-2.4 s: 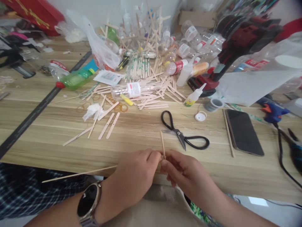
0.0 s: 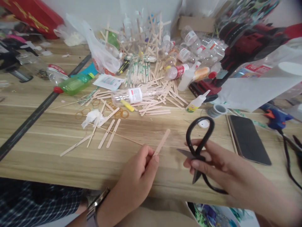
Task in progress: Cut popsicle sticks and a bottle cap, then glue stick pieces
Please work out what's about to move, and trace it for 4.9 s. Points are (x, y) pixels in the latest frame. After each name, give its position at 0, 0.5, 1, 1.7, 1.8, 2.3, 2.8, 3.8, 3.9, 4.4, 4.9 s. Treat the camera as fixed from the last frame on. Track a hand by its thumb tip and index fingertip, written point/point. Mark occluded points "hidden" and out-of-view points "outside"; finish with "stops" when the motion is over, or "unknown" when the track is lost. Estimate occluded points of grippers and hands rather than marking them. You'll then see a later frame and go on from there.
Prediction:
popsicle stick with a center hole: (156, 153) (188, 163) (174, 154) (170, 152) (169, 152) (170, 155) (171, 155) (171, 155) (171, 155) (169, 152) (165, 145)
black scissors: (197, 159) hidden (298, 70) (215, 155) (202, 162) (191, 164) (192, 166) (191, 168) (191, 168) (188, 164) (192, 169)
left hand: (158, 155)/(156, 165) (191, 161)/(191, 175) (182, 155)/(180, 164) (172, 152)/(175, 156) (170, 153)/(174, 154) (171, 156)/(172, 173) (169, 159)/(170, 174) (170, 165)/(174, 165) (169, 164)/(173, 164) (164, 162)/(170, 158) (157, 154)/(161, 142)
right hand: (187, 160)/(182, 152) (234, 87)/(233, 93) unknown

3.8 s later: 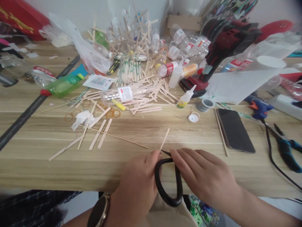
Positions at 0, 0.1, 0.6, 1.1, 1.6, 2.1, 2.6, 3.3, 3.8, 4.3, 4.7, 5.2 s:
popsicle stick with a center hole: (160, 150) (160, 150) (158, 147) (154, 140) (152, 143) (153, 144) (155, 144) (142, 140) (149, 146) (153, 153) (168, 150) (169, 147)
black scissors: (178, 160) (179, 160) (176, 157) (178, 161) (174, 156) (173, 154) (175, 159) (182, 144) stops
left hand: (158, 159)/(163, 159) (158, 159)/(163, 159) (153, 157)/(160, 153) (147, 150)/(151, 138) (151, 147)/(151, 158) (150, 149)/(152, 159) (150, 153)/(153, 145) (140, 143)/(143, 150) (142, 148)/(144, 159) (148, 155)/(155, 161) (151, 157)/(153, 166) (135, 147)/(139, 150)
right hand: (183, 164)/(169, 154) (182, 163)/(169, 155) (177, 157)/(165, 153) (165, 155)/(170, 184) (167, 156)/(168, 166) (167, 153)/(164, 157) (157, 152)/(164, 183) (180, 139)/(184, 144) unknown

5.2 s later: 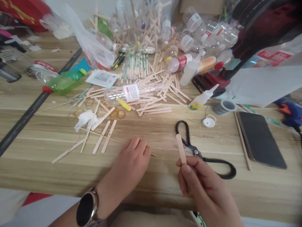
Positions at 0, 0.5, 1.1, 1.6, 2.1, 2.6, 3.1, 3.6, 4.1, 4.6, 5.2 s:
popsicle stick with a center hole: (184, 161) (180, 167) (177, 172) (186, 168) (175, 173) (175, 173) (173, 179) (168, 179) (169, 195) (168, 188) (164, 192)
long thin bamboo skewer: (117, 141) (117, 141) (116, 149) (105, 208) (114, 221) (111, 217) (115, 226) (111, 214) outside outside outside
left hand: (142, 153)/(146, 157) (142, 153)/(146, 157) (148, 157)/(150, 163) (147, 177)/(158, 176) (158, 186)/(166, 183) (152, 187)/(166, 184) (171, 183)/(168, 199) (153, 189)/(166, 191) (171, 195)/(165, 218) (167, 194)/(167, 215) (154, 191)/(158, 209)
right hand: (183, 163)/(177, 168) (174, 167)/(169, 167) (168, 165)/(160, 160) (176, 168)/(167, 163) (172, 178)/(154, 165) (173, 181)/(160, 171) (185, 188)/(165, 164) (178, 195)/(159, 173) (184, 205)/(169, 178) (172, 207)/(153, 195) (173, 207)/(163, 178)

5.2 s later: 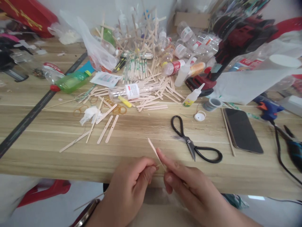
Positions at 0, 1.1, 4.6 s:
popsicle stick with a center hole: (161, 163) (161, 162) (165, 150)
long thin bamboo skewer: (117, 189) (116, 187) (116, 157)
left hand: (153, 165)/(156, 180) (156, 161)/(159, 175) (154, 148)/(158, 157)
right hand: (168, 177)/(159, 149) (166, 169)/(154, 148) (176, 150)/(170, 156)

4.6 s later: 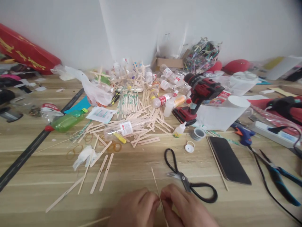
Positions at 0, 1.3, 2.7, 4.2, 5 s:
popsicle stick with a center hole: (160, 199) (155, 175) (147, 167) (153, 182) (151, 182)
long thin bamboo skewer: (111, 216) (99, 199) (97, 183) (111, 203) (111, 205)
left hand: (149, 198)/(154, 209) (144, 179)/(153, 185) (131, 170)/(141, 170) (130, 182)/(144, 185) (139, 181)/(149, 181)
right hand: (171, 198)/(165, 209) (164, 177)/(157, 185) (153, 161)/(153, 166) (159, 174)/(160, 184) (163, 173)/(164, 184)

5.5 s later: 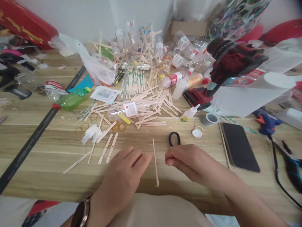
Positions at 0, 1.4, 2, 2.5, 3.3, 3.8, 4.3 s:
popsicle stick with a center hole: (155, 162) (137, 139) stops
long thin bamboo skewer: (116, 180) (97, 149) stops
black scissors: (187, 161) (187, 161) (187, 161) (185, 161) (242, 181) (213, 173) (178, 164)
plain popsicle stick: (153, 125) (151, 126) (159, 153) (162, 167) (157, 171) (157, 168) (158, 168)
left hand: (144, 159)/(151, 160) (125, 143)/(134, 141) (149, 153)/(153, 147) (153, 168)/(152, 174) (152, 171)/(158, 169) (151, 182)/(156, 173) (154, 185)/(156, 175)
right hand: (166, 157)/(168, 168) (158, 125)/(157, 119) (173, 147)/(172, 154) (182, 161)/(185, 160) (236, 176)/(231, 182) (205, 174)/(202, 183) (176, 165)/(179, 166)

